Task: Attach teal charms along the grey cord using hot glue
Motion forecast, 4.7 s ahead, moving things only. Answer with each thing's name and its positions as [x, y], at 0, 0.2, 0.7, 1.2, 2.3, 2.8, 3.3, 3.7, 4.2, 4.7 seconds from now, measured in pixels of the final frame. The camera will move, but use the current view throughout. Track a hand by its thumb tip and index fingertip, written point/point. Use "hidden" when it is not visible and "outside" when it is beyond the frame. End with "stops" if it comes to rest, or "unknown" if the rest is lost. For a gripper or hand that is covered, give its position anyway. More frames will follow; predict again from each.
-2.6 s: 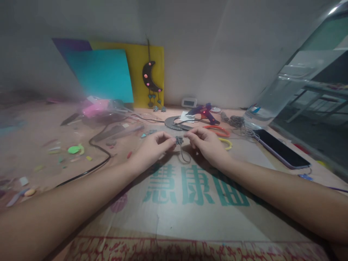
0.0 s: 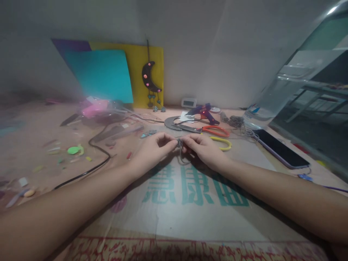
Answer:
right hand: [182, 137]/[180, 146] [187, 133]/[186, 130] [188, 140]/[187, 134] [185, 137]/[185, 135] [189, 141]/[188, 139] [191, 140]/[188, 139] [185, 132]/[185, 142] [184, 136]/[189, 139] [184, 135]/[187, 140] [181, 140]/[179, 143]

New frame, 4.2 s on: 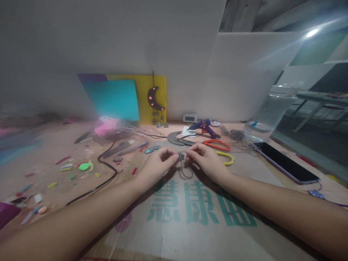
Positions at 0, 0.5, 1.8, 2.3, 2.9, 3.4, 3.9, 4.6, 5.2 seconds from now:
left hand: [179, 155]/[177, 159] [179, 155]/[176, 159] [178, 155]/[181, 157] [170, 151]/[172, 152] [179, 156]/[181, 157] [179, 154]/[178, 159] [179, 155]/[177, 159] [178, 154]/[176, 159] [179, 157]/[178, 161]
right hand: [186, 151]/[189, 155] [183, 155]/[181, 158] [183, 156]/[185, 161] [183, 153]/[186, 158] [184, 152]/[187, 158] [184, 151]/[186, 159] [182, 154]/[183, 158] [185, 150]/[183, 153] [180, 159]/[183, 160]

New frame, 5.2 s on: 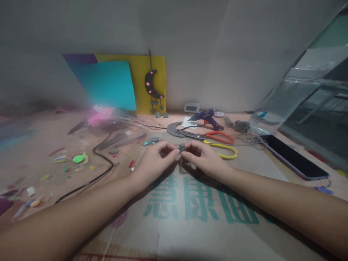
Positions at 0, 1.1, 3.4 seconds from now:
grey cord with teal charm: [182, 149] [182, 146] [178, 160]
left hand: [179, 151]/[177, 155] [177, 150]/[178, 139] [177, 154]/[177, 159]
right hand: [180, 153]/[183, 154] [185, 147]/[186, 150] [219, 142]/[211, 136]

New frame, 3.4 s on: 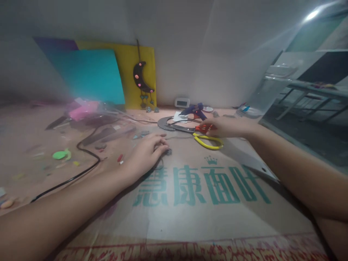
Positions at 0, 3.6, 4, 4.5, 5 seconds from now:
grey cord with teal charm: [169, 151] [171, 159] [172, 157] [172, 153] [172, 151]
scissors with red and yellow handles: [195, 131] [215, 155] [215, 154] [218, 149] [220, 147]
left hand: [167, 145]/[168, 150] [173, 152]/[176, 155] [173, 148]/[175, 151] [173, 146]/[175, 149] [171, 145]/[174, 147]
right hand: [208, 133]/[200, 129] [214, 167]/[211, 156] [214, 165]/[211, 154] [216, 159]/[213, 148] [217, 157]/[215, 145]

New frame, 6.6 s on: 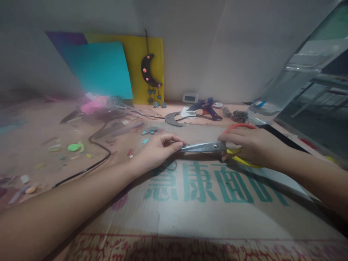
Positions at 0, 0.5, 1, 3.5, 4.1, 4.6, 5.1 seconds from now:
grey cord with teal charm: [182, 149] [180, 148] [182, 149] [177, 143] [168, 143] [169, 149] [174, 144]
scissors with red and yellow handles: [224, 148] [224, 146] [224, 147] hidden [219, 131] [222, 132] [222, 132]
left hand: [185, 143]/[186, 145] [183, 141]/[184, 144] [185, 143]/[185, 145] [172, 145]/[182, 147] [168, 142]/[170, 142] [168, 142]/[173, 142] [173, 148]/[172, 147]

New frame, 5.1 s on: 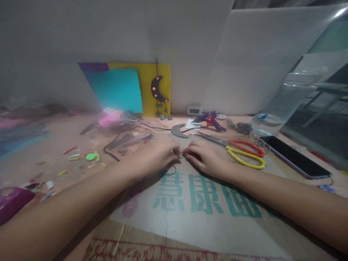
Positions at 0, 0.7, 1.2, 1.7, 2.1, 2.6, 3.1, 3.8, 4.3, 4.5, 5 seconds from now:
grey cord with teal charm: [181, 155] [187, 148] [187, 148] [190, 143] [186, 149] [187, 149] stops
left hand: [179, 159]/[179, 158] [184, 147]/[186, 144] [187, 152]/[183, 157] [185, 153]/[188, 151] [185, 151]/[184, 153] [185, 150]/[183, 155] [185, 148]/[183, 154] [185, 148]/[183, 157] [185, 150]/[184, 156] [185, 154]/[184, 160] [187, 151]/[185, 160]
right hand: [187, 155]/[184, 156] [189, 146]/[190, 150] [191, 144]/[192, 152] [192, 144]/[192, 148] [189, 150]/[190, 155] [189, 149]/[189, 152] [188, 148]/[187, 153] [189, 150]/[189, 154] [191, 143]/[190, 151] [189, 148]/[188, 151] [189, 146]/[190, 154]

